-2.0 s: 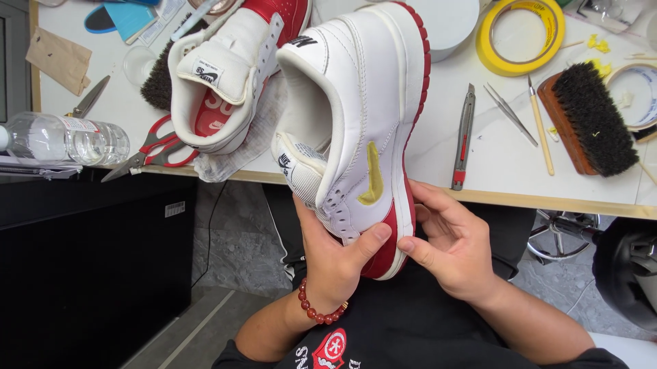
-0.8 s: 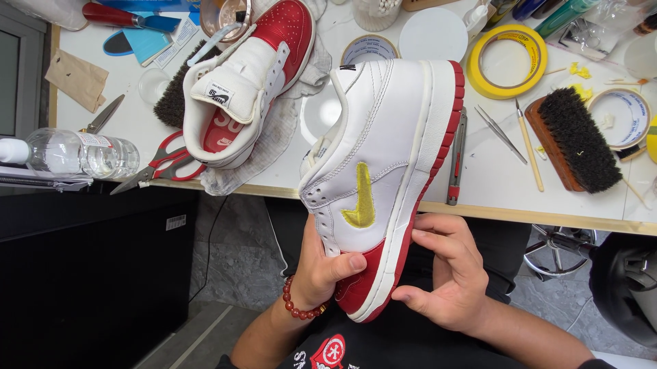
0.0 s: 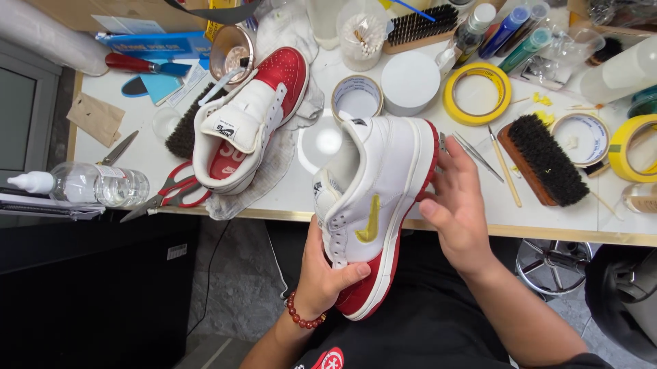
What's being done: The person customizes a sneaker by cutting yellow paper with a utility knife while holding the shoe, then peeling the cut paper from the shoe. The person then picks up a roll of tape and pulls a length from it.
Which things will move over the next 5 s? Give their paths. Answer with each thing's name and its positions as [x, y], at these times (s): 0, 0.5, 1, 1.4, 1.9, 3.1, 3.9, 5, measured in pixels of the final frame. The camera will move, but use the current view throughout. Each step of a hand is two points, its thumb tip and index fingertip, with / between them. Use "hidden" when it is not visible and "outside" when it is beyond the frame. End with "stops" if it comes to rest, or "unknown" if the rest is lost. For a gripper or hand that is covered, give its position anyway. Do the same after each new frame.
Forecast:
white and red sneaker: [376, 210] [378, 220] [336, 233] [329, 223] [321, 220] [349, 229] [344, 203] [344, 203]
yellow tape roll with a green mark: [635, 149] [635, 149] [635, 149] [635, 149] outside [442, 196] [425, 214] [406, 207]
left hand: [368, 268]/[344, 201] [378, 282]/[344, 214] [252, 167]/[303, 126] [278, 97]/[324, 77] [285, 138]/[313, 116] [315, 182]/[309, 153] [401, 242]/[414, 224] [391, 237]/[389, 218]
right hand: [425, 203]/[445, 143] [423, 193]/[424, 144] [369, 203]/[360, 167] [485, 194]/[494, 177] [610, 145]/[640, 120] [444, 241]/[459, 206] [412, 254]/[423, 229] [400, 247]/[410, 226]

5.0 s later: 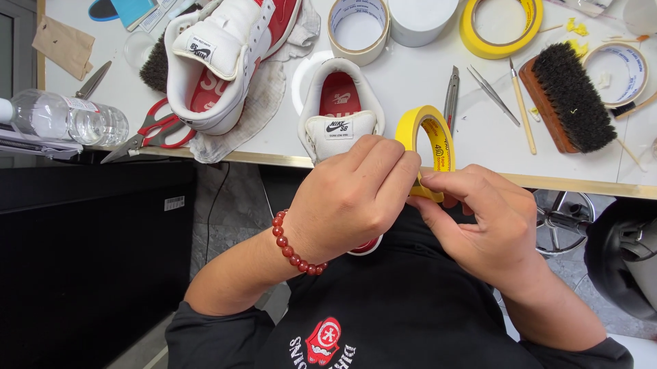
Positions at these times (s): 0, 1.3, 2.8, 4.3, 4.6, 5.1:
yellow tape roll with a green mark: [425, 152] [431, 161] [428, 175] [421, 215] [423, 193] [426, 198]
left hand: [406, 186]/[405, 162] [392, 185]/[404, 165] [395, 186]/[391, 180] [408, 196]/[405, 196] [419, 212]/[410, 203] [419, 193]/[405, 164]
right hand: [414, 199]/[429, 174] [414, 202]/[428, 183] [408, 217]/[418, 174] [413, 226]/[415, 188] [416, 229]/[416, 190] [426, 246]/[440, 212]

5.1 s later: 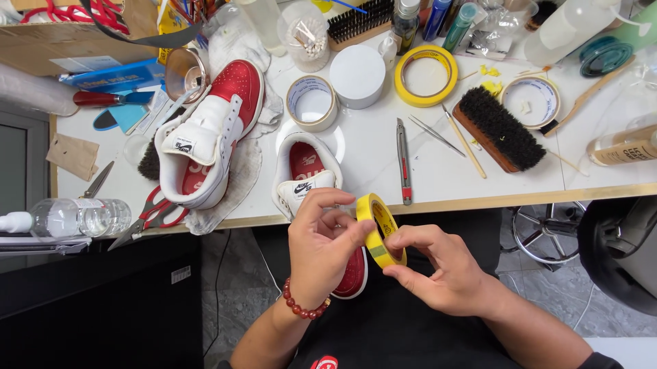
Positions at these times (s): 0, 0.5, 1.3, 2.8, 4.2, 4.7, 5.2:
yellow tape roll with a green mark: [381, 232] [388, 232] [572, 109] stops
yellow tape roll: [426, 76] [426, 76] [426, 76] [399, 206] [378, 234] [367, 265] [364, 259]
left hand: [372, 228]/[356, 206] [379, 236]/[366, 201] [357, 263]/[357, 248] [383, 250]/[379, 228] [369, 263]/[370, 248] [358, 256]/[356, 255] [355, 238]/[353, 246]
right hand: [392, 275]/[394, 242] [401, 273]/[402, 242] [484, 108]/[499, 87] [393, 249]/[393, 229] [397, 251]/[400, 220] [399, 266]/[386, 252] [400, 263]/[399, 252]

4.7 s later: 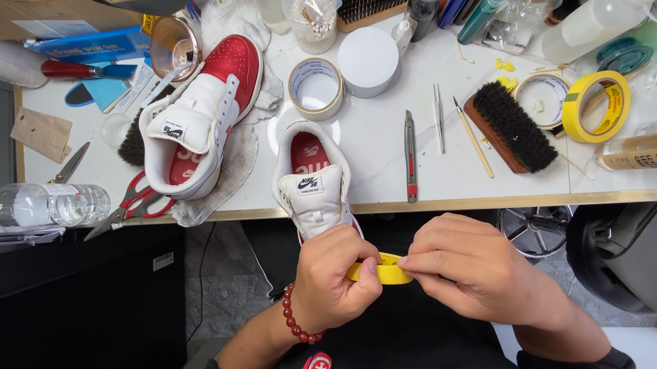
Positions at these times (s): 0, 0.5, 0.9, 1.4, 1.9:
yellow tape roll: [380, 270] [376, 262] [390, 268] [390, 273] [395, 275]
left hand: [373, 262]/[371, 261] [368, 242]/[366, 249] [357, 216]/[365, 229] [363, 217]/[372, 236] [373, 217]/[379, 237]
right hand: [415, 274]/[404, 260] [417, 270]/[420, 261] [436, 288]/[448, 280] [424, 298]/[408, 257] [426, 278]/[412, 258]

